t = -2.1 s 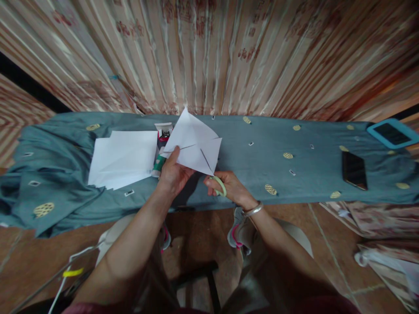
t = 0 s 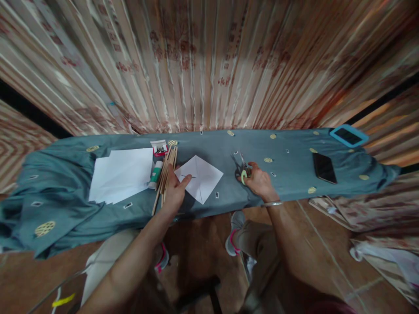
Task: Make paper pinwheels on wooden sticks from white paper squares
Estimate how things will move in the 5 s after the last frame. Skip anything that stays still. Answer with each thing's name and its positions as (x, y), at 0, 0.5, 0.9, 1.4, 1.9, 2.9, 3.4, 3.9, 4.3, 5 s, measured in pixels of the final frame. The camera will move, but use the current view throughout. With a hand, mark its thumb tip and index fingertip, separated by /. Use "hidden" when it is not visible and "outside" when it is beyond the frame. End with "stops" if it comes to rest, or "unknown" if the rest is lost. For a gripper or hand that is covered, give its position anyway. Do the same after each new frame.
white paper square with diagonal slits: (192, 171) (197, 179) stops
scissors with pale green handles: (243, 169) (244, 174) (250, 166) (253, 162) stops
green and white glue stick: (156, 174) (156, 174) (155, 172) (159, 176) (161, 174) (204, 173) (213, 166) (209, 167) (205, 169) (203, 168)
white glue stick cap: (159, 164) (159, 164) (159, 165) (163, 169) (161, 162) (193, 176) hidden hidden hidden hidden
right hand: (241, 176)/(248, 164) (245, 181)/(253, 170) (251, 171)/(254, 166) (254, 166)/(254, 163) (207, 176)/(205, 172) (208, 172)/(207, 171) (213, 163)/(215, 165) (203, 171)/(208, 171) (200, 174)/(204, 172) (200, 175)/(202, 175)

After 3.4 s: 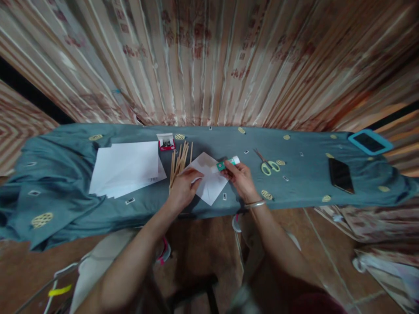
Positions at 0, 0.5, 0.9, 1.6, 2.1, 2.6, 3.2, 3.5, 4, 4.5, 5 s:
green and white glue stick: (225, 165) (219, 166) (215, 168) (213, 166) (213, 167) (212, 168) (213, 164) (210, 167) stops
left hand: (200, 180)/(206, 178) (197, 191)/(211, 182) stops
right hand: (224, 162)/(225, 165) (212, 170)/(216, 170) (208, 173)/(212, 171) (208, 174)/(209, 173) (208, 174)/(209, 173) (207, 176)/(208, 173) (207, 172)/(210, 172) (205, 174)/(208, 173) stops

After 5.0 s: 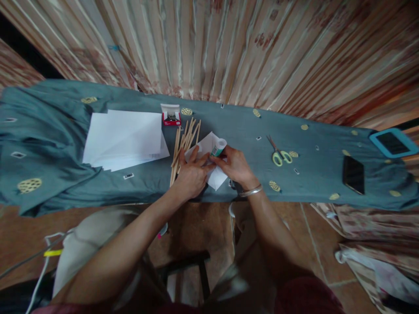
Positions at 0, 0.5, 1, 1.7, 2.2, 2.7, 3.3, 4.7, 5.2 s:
green and white glue stick: (218, 149) (219, 152) (219, 149) (225, 148) (248, 138) (223, 146) (208, 151) (199, 152) (165, 145)
white glue stick cap: hidden hidden hidden hidden hidden (190, 156) (181, 154) (184, 142) (160, 129)
left hand: (204, 175)/(216, 167) (204, 175)/(216, 166) (204, 174)/(216, 167) (204, 175)/(215, 168) (202, 165)/(215, 149) (195, 150)/(199, 143) (185, 149)/(191, 137) (200, 150)/(199, 149) (170, 141)/(165, 146)
right hand: (212, 158)/(214, 155) (214, 160)/(214, 157) (213, 156)/(215, 154) (214, 155)/(215, 152) (248, 135)/(241, 138) (224, 146)/(220, 145) (209, 157)/(209, 147) (207, 151)/(197, 153) (230, 151)/(226, 150)

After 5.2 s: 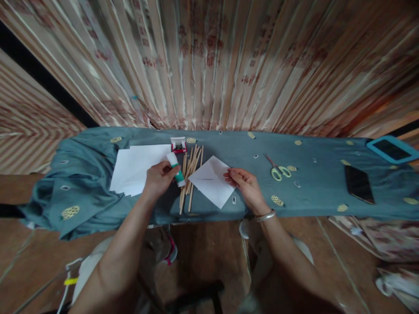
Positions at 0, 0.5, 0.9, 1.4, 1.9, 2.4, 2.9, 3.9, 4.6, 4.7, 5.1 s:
white glue stick cap: (172, 159) (180, 163) stops
left hand: (180, 167)/(176, 171) (183, 169)/(178, 168) (191, 173)/(192, 168) (215, 202)/(220, 193) (215, 197)/(222, 190) (215, 193)/(221, 184) (222, 209)/(225, 201) (215, 195)/(221, 189) stops
right hand: (230, 172)/(228, 171) (229, 183)/(228, 181) (225, 204)/(224, 189) (226, 200)/(222, 189) (224, 206)/(222, 185) (226, 202)/(222, 189) (228, 198)/(224, 189) (225, 187)/(222, 186) (223, 183)/(220, 180) stops

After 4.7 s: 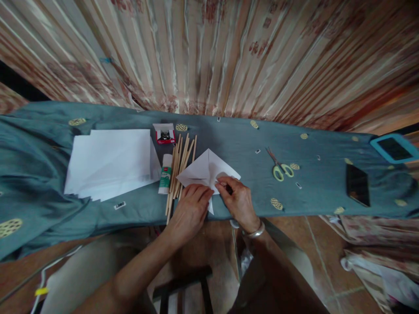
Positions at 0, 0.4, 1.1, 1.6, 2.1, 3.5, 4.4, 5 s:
white paper square with diagonal slits: (209, 175) (209, 175) (209, 175) (208, 174) (207, 174) (209, 173) (223, 176) (223, 176)
left hand: (208, 202)/(215, 192) (206, 203)/(218, 191) (206, 201)/(219, 182) (208, 201)/(216, 184) (210, 200)/(215, 189) (208, 200)/(217, 188) (197, 189)/(207, 176) (214, 193)/(225, 181)
right hand: (218, 184)/(215, 181) (217, 184)/(215, 182) (219, 184)/(215, 185) (220, 184)/(213, 180) (222, 184)/(211, 179) (234, 171)/(231, 163) (247, 196)/(246, 204) (246, 198)/(236, 182)

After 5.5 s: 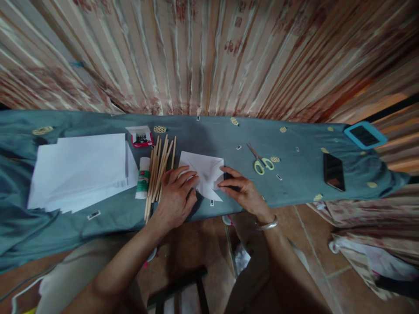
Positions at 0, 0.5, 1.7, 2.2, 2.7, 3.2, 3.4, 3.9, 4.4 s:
white paper square with diagonal slits: (203, 174) (200, 174) (202, 174) (201, 173) (201, 175) (199, 176) (199, 181) (202, 190) (199, 193)
left hand: (195, 189)/(201, 180) (196, 191)/(202, 183) (200, 192)/(208, 180) (198, 185)/(205, 175) (196, 186)/(200, 173) (197, 198)/(199, 180) (194, 199)/(197, 181) (189, 197)/(193, 176) (182, 199)/(186, 176)
right hand: (221, 188)/(217, 186) (212, 179)/(210, 177) (213, 179)/(210, 175) (212, 178)/(210, 175) (213, 174)/(214, 164) (216, 165)/(212, 158) (224, 170)/(221, 162) (221, 190)/(220, 185) (217, 210)/(210, 201)

